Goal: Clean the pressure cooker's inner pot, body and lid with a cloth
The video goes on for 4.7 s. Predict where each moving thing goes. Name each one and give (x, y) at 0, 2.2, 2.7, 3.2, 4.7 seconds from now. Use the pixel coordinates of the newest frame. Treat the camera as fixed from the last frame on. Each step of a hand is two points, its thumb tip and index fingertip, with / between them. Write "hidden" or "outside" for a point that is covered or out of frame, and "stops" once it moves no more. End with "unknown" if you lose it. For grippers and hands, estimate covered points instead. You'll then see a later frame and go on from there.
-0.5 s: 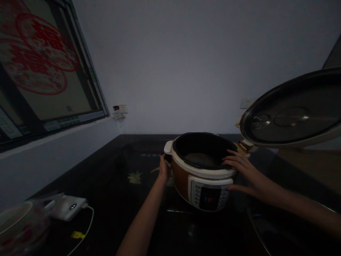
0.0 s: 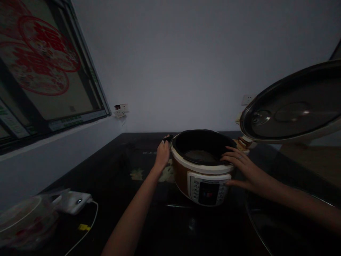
black and grey cloth: (168, 139) hidden hidden hidden (264, 232)
right hand: (224, 181)/(219, 161) (230, 182)/(222, 162) (228, 187)/(221, 163) (224, 184)/(218, 161) (268, 232)/(258, 213)

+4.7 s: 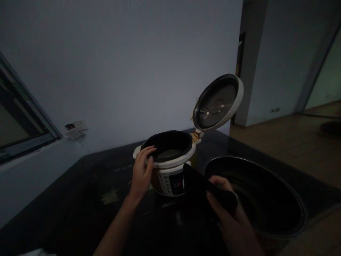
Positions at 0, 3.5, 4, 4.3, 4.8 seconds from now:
black and grey cloth: (205, 191) (195, 167) (195, 173) (195, 161) (196, 159)
pressure cooker inner pot: (256, 196) (256, 196) (246, 204) (248, 203) (248, 221)
left hand: (152, 157)/(157, 151) (194, 183)/(202, 176) (196, 190)/(204, 181) (196, 177)/(200, 168) (196, 175)/(196, 174)
right hand: (204, 189)/(203, 180) (265, 185)/(252, 182) (253, 170)/(245, 162) (255, 171)/(245, 166) (257, 182)/(242, 176)

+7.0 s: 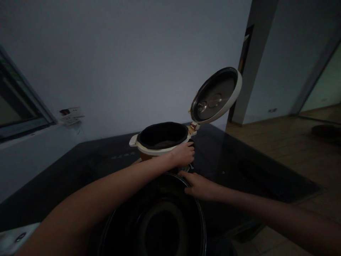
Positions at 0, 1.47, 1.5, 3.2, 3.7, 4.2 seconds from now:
pressure cooker inner pot: (156, 224) (156, 190) stops
right hand: (187, 192)/(174, 182) (195, 152)/(193, 148) (195, 151)/(192, 146) (185, 133)/(183, 134) (181, 135)/(179, 135) (194, 146)/(190, 146)

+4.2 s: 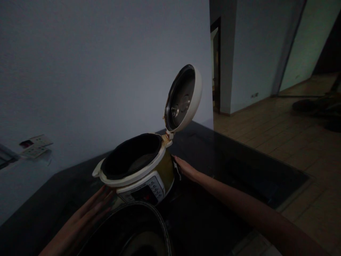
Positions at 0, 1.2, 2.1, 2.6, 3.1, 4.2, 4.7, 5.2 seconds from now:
black and grey cloth: (176, 169) (188, 194) stops
pressure cooker inner pot: (128, 235) (128, 235) outside outside (82, 148) (131, 146) (135, 150) (136, 153)
left hand: (100, 200)/(106, 186) outside outside outside outside/(2, 136) (98, 142)/(94, 148) (107, 151)/(100, 158) (111, 156)/(104, 161)
right hand: (174, 158)/(170, 157) (195, 179)/(191, 176) (150, 231)/(168, 235) outside (105, 91)/(121, 111) (151, 124)/(158, 124) (154, 134)/(156, 128) (154, 138)/(156, 133)

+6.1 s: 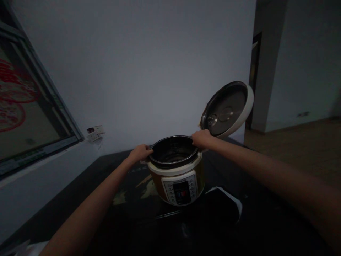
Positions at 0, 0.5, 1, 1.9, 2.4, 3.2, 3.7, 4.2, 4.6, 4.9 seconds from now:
pressure cooker lid: (227, 110) (227, 110) (225, 112) hidden hidden (173, 138) (170, 147) (171, 152) (171, 152) (173, 156)
left hand: (154, 150)/(149, 155) (144, 153)/(142, 163) (146, 154)/(146, 162) (142, 155)/(146, 154) (142, 154)/(140, 150) (138, 153)/(143, 150) stops
right hand: (191, 144)/(193, 140) (212, 157)/(217, 165) (243, 110)/(231, 111) unknown

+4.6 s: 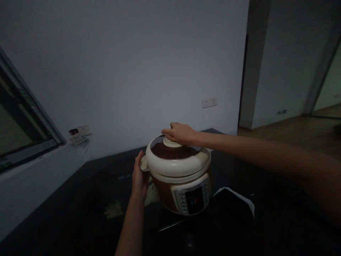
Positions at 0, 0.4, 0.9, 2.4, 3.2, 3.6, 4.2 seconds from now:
black and grey cloth: (234, 204) (234, 204) (234, 204) (234, 204) (234, 204) (232, 203) (200, 169)
left hand: (139, 156)/(143, 151) (140, 155)/(143, 151) (144, 157)/(143, 152) (145, 160)/(142, 152) (138, 156)/(140, 149) (217, 215)/(238, 211) (200, 198)/(202, 170)
right hand: (166, 137)/(163, 134) (165, 140)/(163, 137) (160, 140)/(166, 133) (164, 142)/(164, 137) (236, 181)/(235, 183) (235, 199)/(233, 194) (218, 198)/(200, 161)

